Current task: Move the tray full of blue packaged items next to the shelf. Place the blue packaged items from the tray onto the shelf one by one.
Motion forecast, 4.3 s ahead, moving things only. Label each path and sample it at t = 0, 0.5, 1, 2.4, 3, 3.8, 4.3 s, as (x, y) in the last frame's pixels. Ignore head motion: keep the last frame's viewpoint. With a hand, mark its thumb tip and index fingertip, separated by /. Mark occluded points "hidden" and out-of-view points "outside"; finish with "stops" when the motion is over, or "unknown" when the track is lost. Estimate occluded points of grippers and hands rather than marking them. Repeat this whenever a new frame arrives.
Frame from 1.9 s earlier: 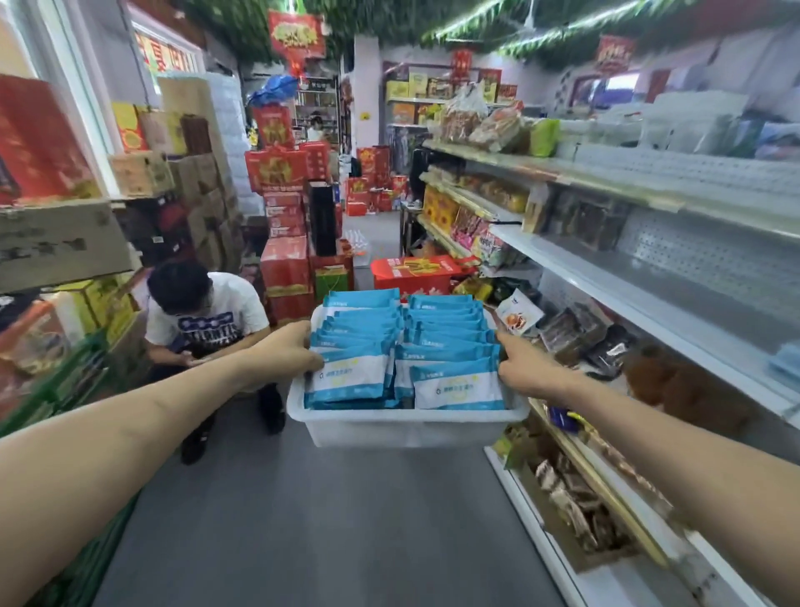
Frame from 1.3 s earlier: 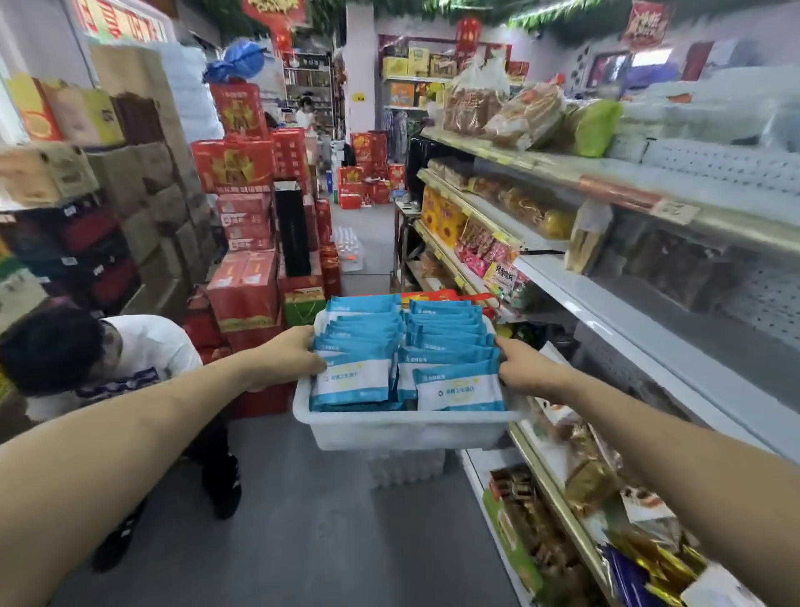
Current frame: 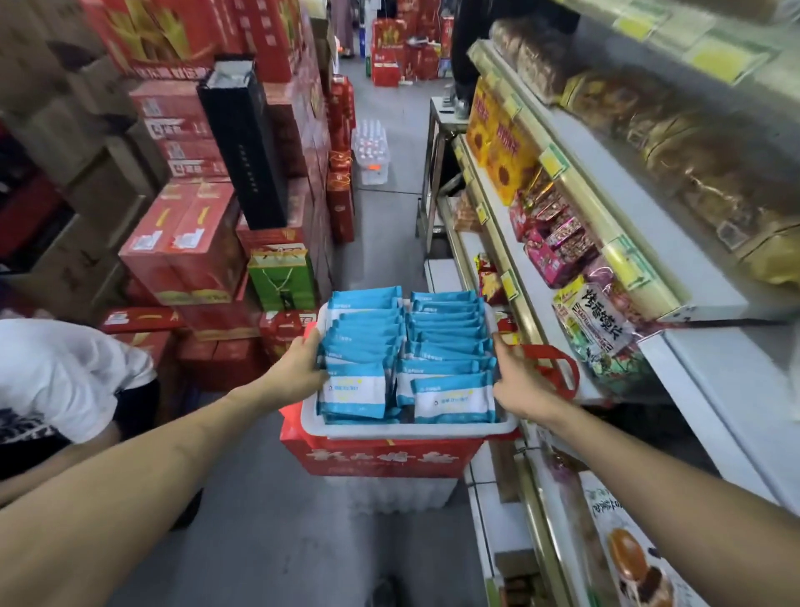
blue and white wipes packet: (452, 400) (451, 401) (453, 404) outside outside outside hidden
blue and white wipes packet: (352, 390) (361, 395) (358, 397) outside outside outside outside
left hand: (323, 378)/(324, 345) (333, 396)/(351, 396) (334, 405)/(353, 405) outside outside outside outside
right hand: (484, 385)/(485, 331) (474, 395)/(453, 385) (471, 398)/(455, 407) outside outside unknown

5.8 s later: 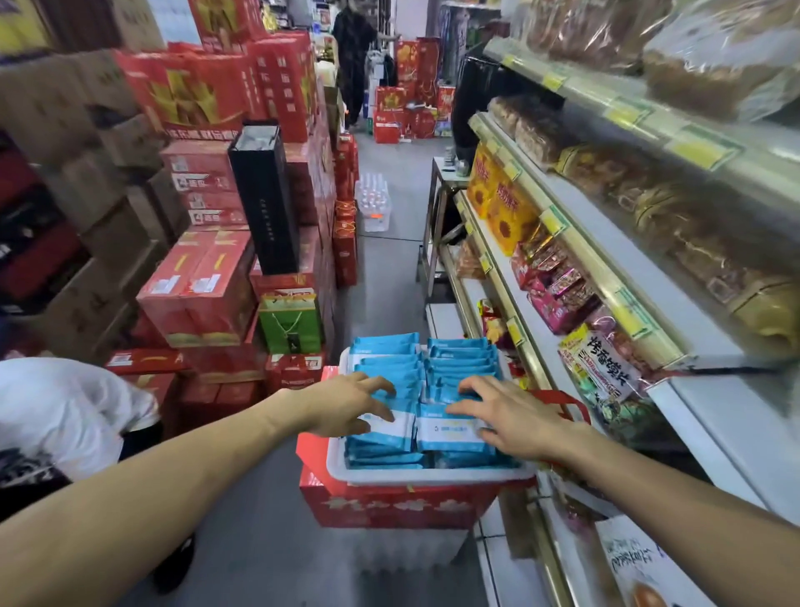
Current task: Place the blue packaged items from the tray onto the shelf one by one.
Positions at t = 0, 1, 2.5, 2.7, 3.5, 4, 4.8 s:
blue and white wipes packet: (452, 431) (470, 421) outside outside hidden hidden hidden
blue and white wipes packet: (379, 426) (384, 393) outside outside outside outside outside
left hand: (365, 428)/(391, 415) (371, 385)/(415, 371) outside outside outside outside (360, 404)/(375, 399)
right hand: (480, 431)/(450, 407) (493, 416)/(455, 391) outside outside outside outside (481, 410)/(466, 404)

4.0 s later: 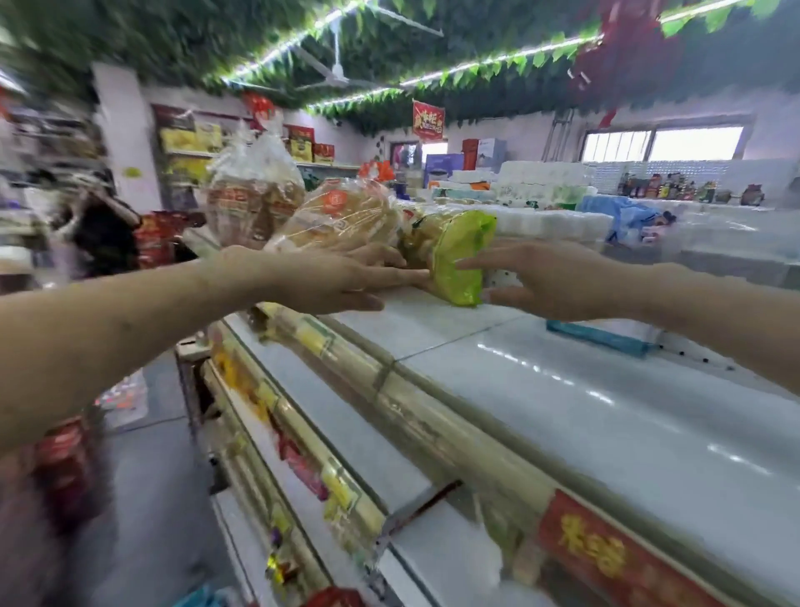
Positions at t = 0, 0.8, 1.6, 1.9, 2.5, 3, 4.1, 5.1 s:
blue and white wipes packet: hidden outside outside outside (399, 276) (613, 312) (596, 309) hidden
blue and white wipes packet: hidden outside outside outside (253, 276) (480, 270) (567, 301) (584, 325)
left hand: (369, 305)/(412, 271) outside outside outside (232, 279)/(276, 257) (453, 273)/(494, 258) (545, 305)/(586, 304) (392, 270)/(419, 258)
right hand: (467, 296)/(441, 265) outside outside outside (434, 297)/(384, 266) (641, 325)/(590, 303) (704, 315)/(680, 263) (469, 284)/(443, 256)

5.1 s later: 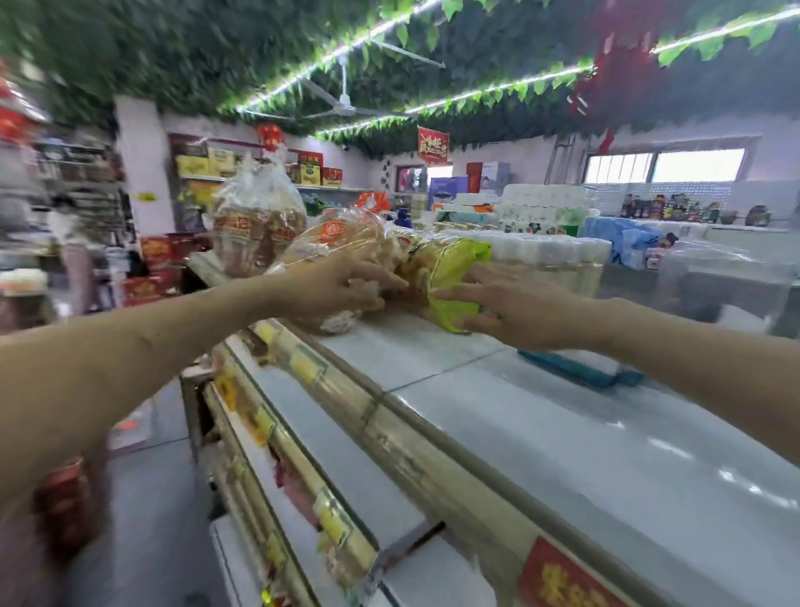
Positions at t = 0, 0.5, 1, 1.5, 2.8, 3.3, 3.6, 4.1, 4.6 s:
blue and white wipes packet: outside outside outside outside (561, 342) (564, 347) (565, 347) (554, 345) hidden
blue and white wipes packet: outside outside outside outside (377, 310) (439, 315) (465, 332) (527, 343) (553, 348)
left hand: (380, 302)/(406, 290) outside outside outside (362, 314)/(405, 282) (424, 321)/(469, 299) (451, 335)/(498, 316) (514, 347)/(565, 335) (532, 343)/(588, 343)
right hand: (454, 317)/(430, 288) (111, 547)/(107, 508) outside outside (577, 350)/(530, 311) (577, 350)/(548, 312) (585, 351)/(566, 313) (697, 393)/(668, 348) (706, 402)/(675, 361)

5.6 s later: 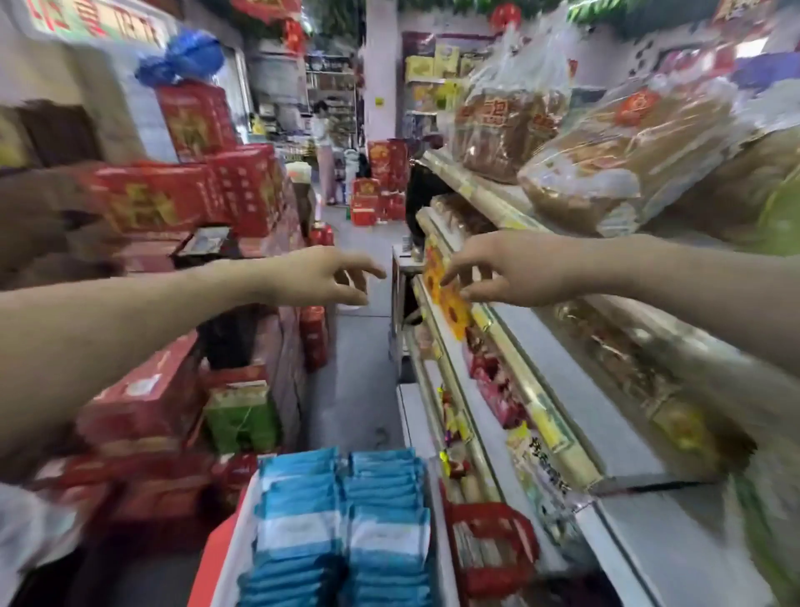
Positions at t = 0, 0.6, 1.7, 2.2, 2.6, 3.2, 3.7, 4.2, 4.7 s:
blue and white wipes packet: (389, 538) (389, 538) (427, 324) outside outside outside hidden hidden hidden
blue and white wipes packet: (299, 531) (299, 531) (327, 319) (624, 203) (748, 230) outside outside outside hidden
left hand: (366, 301)/(385, 280) (280, 541)/(302, 529) (315, 313)/(353, 309) (593, 206)/(654, 197) (713, 232)/outside outside outside outside (429, 259)/(458, 230)
right hand: (460, 291)/(443, 280) (398, 526)/(390, 519) (447, 320)/(411, 305) outside outside outside outside outside (518, 254)/(514, 228)

